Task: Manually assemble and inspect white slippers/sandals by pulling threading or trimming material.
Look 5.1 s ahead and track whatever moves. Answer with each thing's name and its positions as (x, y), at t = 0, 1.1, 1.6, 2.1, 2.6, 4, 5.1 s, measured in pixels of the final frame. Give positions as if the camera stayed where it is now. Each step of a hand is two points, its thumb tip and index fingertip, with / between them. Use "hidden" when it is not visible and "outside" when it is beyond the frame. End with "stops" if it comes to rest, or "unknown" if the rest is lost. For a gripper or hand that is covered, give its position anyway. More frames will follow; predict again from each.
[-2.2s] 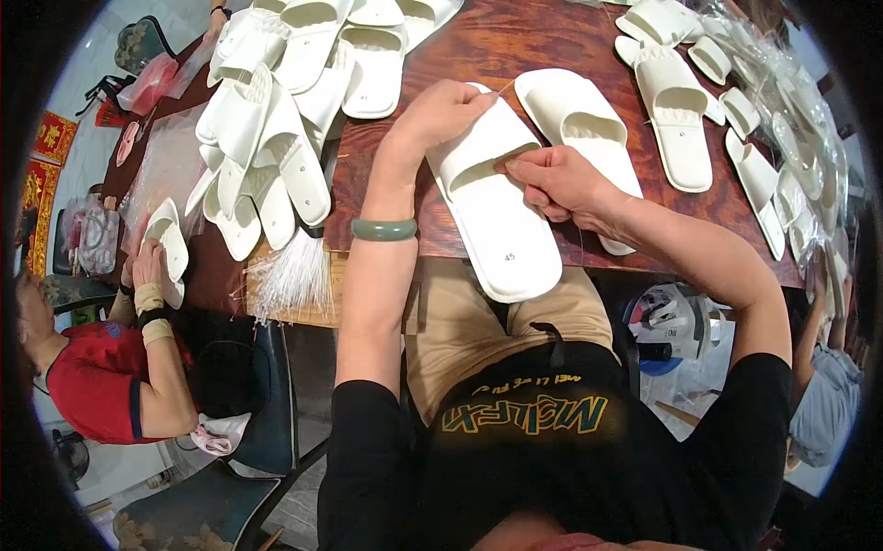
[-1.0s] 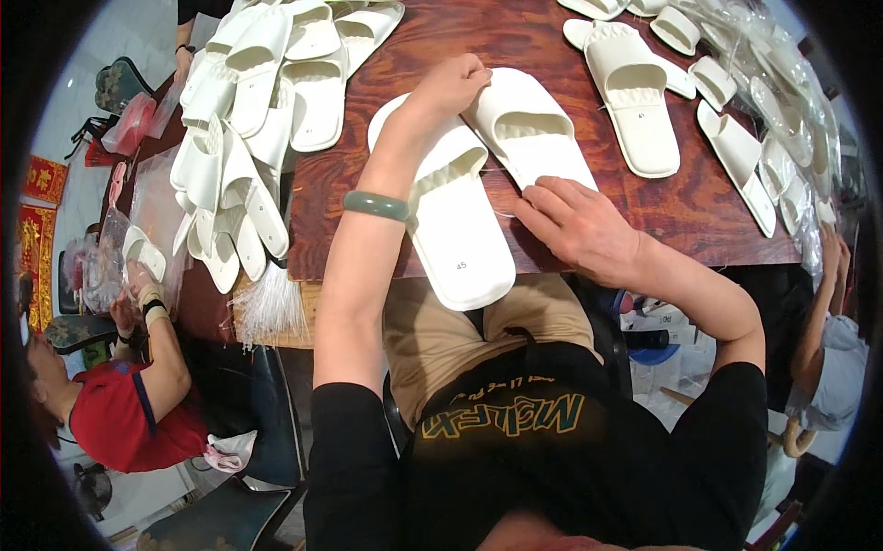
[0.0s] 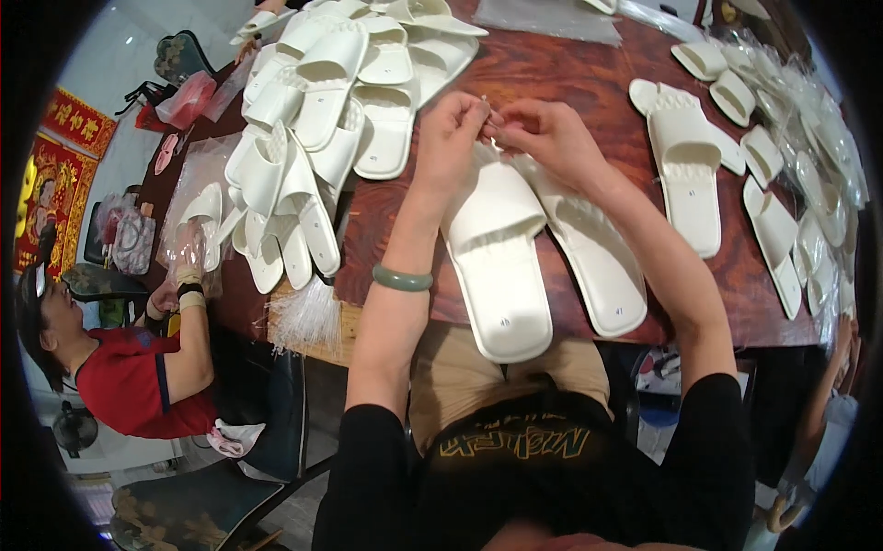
thin clear plastic loop tie: (491, 116) (508, 112) (517, 114) (530, 112) (528, 113) (525, 132) hidden
left hand: (487, 102)/(494, 109) (499, 112)/(509, 115) (510, 113)/(514, 118) (516, 114)/(521, 123) (517, 114)/(519, 122) (519, 132)/(521, 139) (443, 502)/(439, 471)
right hand: (503, 132)/(503, 126) (521, 117)/(517, 112) (526, 115)/(522, 112) (539, 115)/(537, 111) (537, 119)/(532, 114) (533, 132)/(533, 137) (553, 107)/(552, 115)

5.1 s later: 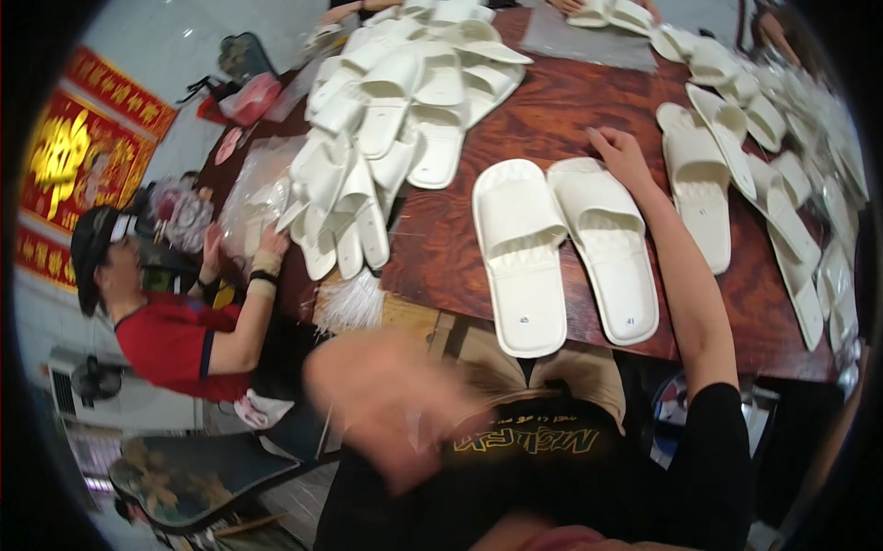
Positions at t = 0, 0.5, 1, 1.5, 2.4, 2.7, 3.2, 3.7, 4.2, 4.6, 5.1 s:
white slide slipper: (521, 256) (503, 216) (318, 84) (325, 115) (324, 122) stops
white slide slipper: (607, 248) (574, 239) (365, 85) (369, 98) (380, 103) stops
white slide slipper: (698, 190) (698, 190) (698, 190) (698, 190) (698, 190) (685, 195) (632, 217) (560, 228) (501, 218) (447, 211) (601, 216)
white slide slipper: (716, 159) (716, 159) (716, 159) (716, 159) (716, 159) (716, 159) (716, 159) (635, 175) (559, 213) (577, 209) (538, 186)
white slide slipper: (724, 138) (724, 138) (724, 138) (724, 138) (724, 138) (716, 112) (679, 151) (713, 151) stops
left hand: (437, 452)/(442, 430) (560, 210)/(540, 222) (333, 66)/(332, 85) (327, 111)/(325, 120) (329, 270)/(344, 264) (340, 286)/(356, 284) (610, 208)/(578, 214) (529, 208)/(529, 205) (476, 197)/(488, 207) (477, 172)/(502, 172) (578, 214)/(593, 202)
right hand: (588, 132)/(589, 139) (609, 121)/(604, 134) (602, 142)/(605, 149) (600, 143)/(602, 149) (744, 170)/(746, 136) (724, 161)/(714, 122) (660, 150)/(685, 140) (693, 147)/(709, 137) (597, 238)/(610, 231) (596, 181)/(586, 158) (616, 248)/(623, 196)

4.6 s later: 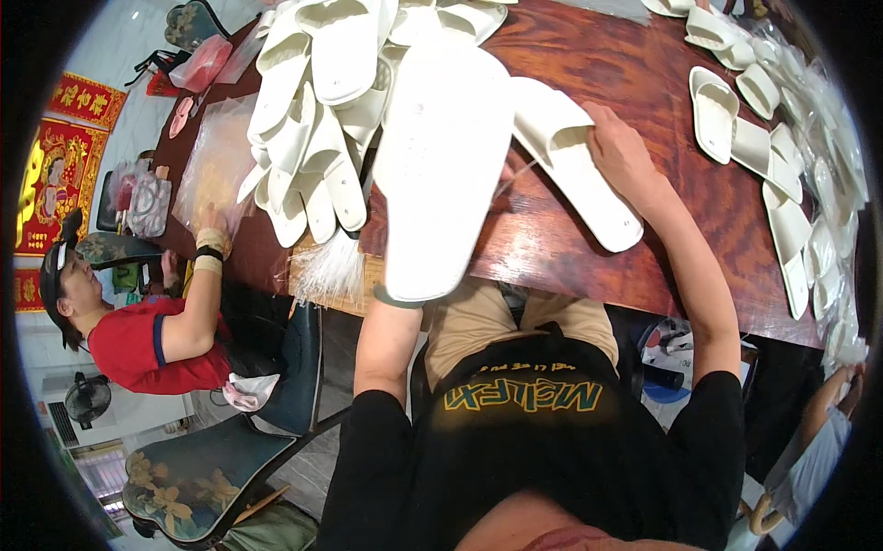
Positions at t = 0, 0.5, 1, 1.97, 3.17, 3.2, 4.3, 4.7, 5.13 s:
white slide slipper: (439, 165) (618, 175) (629, 153) (616, 162) (632, 157) (630, 156) (581, 174) stops
white slide slipper: (573, 158) (531, 134) (531, 134) (562, 164) (498, 142) (496, 142) (452, 167) (452, 167) (473, 179)
thin clear plastic loop tie: hidden hidden (494, 198) hidden hidden hidden (509, 253) (531, 254) (512, 159)
left hand: (469, 119)/(496, 119) (576, 165)/(591, 153) (492, 192)/(501, 192) (554, 157)/(553, 169) (516, 229)/(489, 204) (498, 218)/(456, 182) (512, 197)/(539, 207) (477, 77)/(482, 81) (485, 80)/(485, 104)
right hand: (592, 129)/(581, 105) (623, 206)/(627, 150) (663, 162)/(648, 135) (637, 146)/(617, 135) (643, 97)/(624, 57) (639, 97)/(619, 57) (524, 287)/(508, 287) (529, 239)/(517, 250) (520, 164)/(513, 176)

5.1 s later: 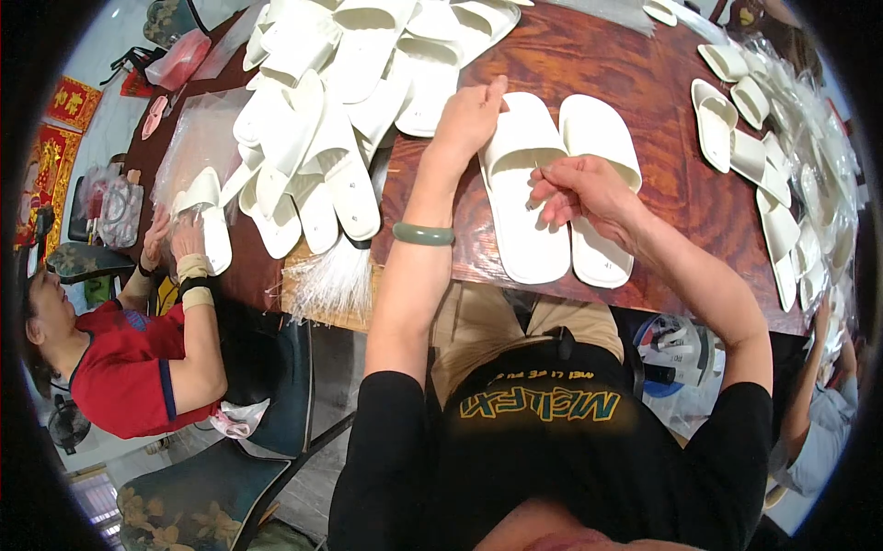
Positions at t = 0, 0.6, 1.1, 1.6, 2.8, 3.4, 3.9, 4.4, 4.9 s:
thin clear plastic loop tie: (537, 165) (523, 92) (546, 88) (539, 83) (584, 109) (579, 107) (590, 105) (579, 69) (561, 73)
left hand: (508, 81)/(500, 106) (525, 101)/(526, 104) (552, 92)/(545, 91) (542, 91)/(541, 92) (588, 114)/(580, 119) (582, 107)/(581, 114) (583, 106)/(583, 114) (579, 85)/(584, 91) (551, 76)/(558, 79)
right hand: (547, 170)/(536, 182) (563, 206)/(548, 214) (576, 233)/(574, 228) (479, 229)/(513, 195) (584, 274)/(579, 248) (571, 241)/(569, 222) (612, 198)/(609, 180) (624, 113)/(626, 101) (575, 70)/(564, 63)

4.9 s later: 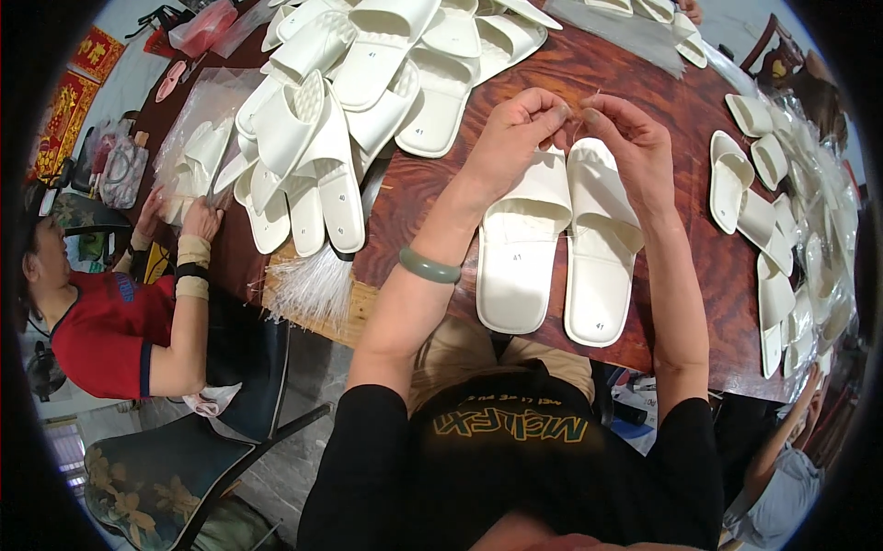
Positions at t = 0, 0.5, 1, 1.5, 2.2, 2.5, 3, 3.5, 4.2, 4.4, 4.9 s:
white slide slipper: (602, 241) (602, 241) (602, 241) (602, 241) (602, 241) (602, 241) (602, 241) (458, 83) (339, 46) stops
white slide slipper: (521, 237) (521, 237) (521, 237) (521, 237) (521, 237) (521, 237) (520, 228) (328, 56) (275, 55) stops
white slide slipper: hidden hidden hidden hidden (711, 175) (711, 175) (711, 175) (711, 175) (711, 175) (699, 172) (656, 180)
thin clear plastic loop tie: (577, 110) (569, 116) (573, 123) (574, 129) (579, 131) hidden hidden hidden hidden hidden hidden
left hand: (565, 112)/(572, 116) (554, 104)/(564, 113) (565, 116)/(571, 125) (572, 128)/(573, 131) (572, 138)/(573, 138) (409, 71)/(400, 70) (573, 258)/(522, 233) (383, 64)/(371, 81) (219, 89)/(248, 64) (326, 521)/(384, 500) (633, 154)/(601, 165)
right hand: (591, 110)/(582, 100) (585, 132)/(582, 119) (585, 136)/(581, 124) (586, 137)/(582, 130) (594, 137)/(590, 128) (607, 163)/(615, 136) (625, 189)/(614, 172) (625, 196)/(622, 171) (621, 239)/(619, 216) (713, 200)/(729, 178) (643, 230)/(669, 176)

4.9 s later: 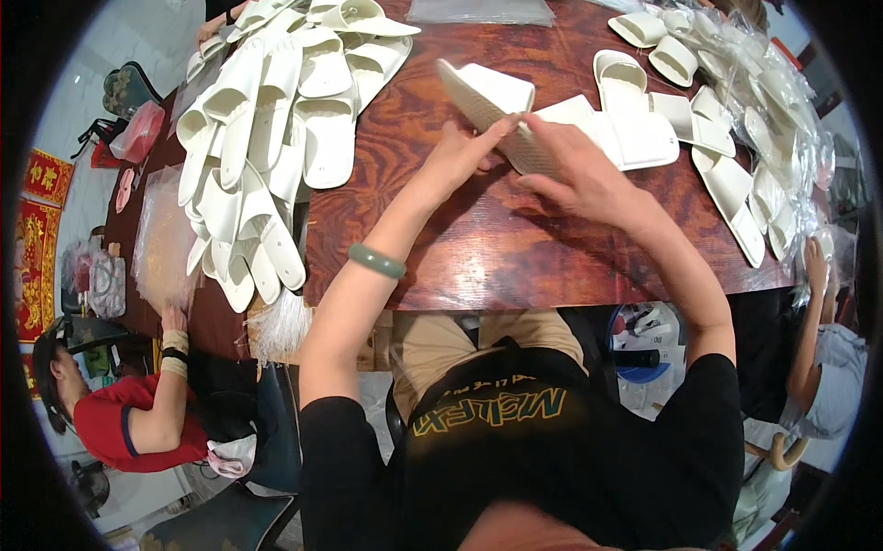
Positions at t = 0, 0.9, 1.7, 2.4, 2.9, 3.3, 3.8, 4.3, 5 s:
white slide slipper: (499, 121) (471, 165) (525, 156) (518, 175) stops
white slide slipper: (607, 138) (607, 138) (445, 177) (416, 227) (416, 227) (443, 219) (445, 221) (448, 218) (443, 226)
thin clear plastic loop tie: hidden hidden (391, 113) (414, 128) (482, 247) (502, 243) (443, 204) (439, 197) (480, 100)
left hand: (496, 111)/(484, 134) (469, 218)/(440, 238) (396, 128)/(393, 130) (408, 117)/(458, 135) (383, 102)/(415, 102) (408, 134)/(411, 134) (394, 125)/(396, 144) (417, 134)/(403, 142) (478, 105)/(482, 112)
right hand: (535, 172)/(538, 114) (579, 188)/(576, 130) (570, 200)/(563, 200) (539, 229)/(533, 172) (501, 260)/(486, 272) (533, 275)/(517, 284) (463, 208)/(451, 211) (447, 196)/(437, 199) (556, 235)/(528, 204)

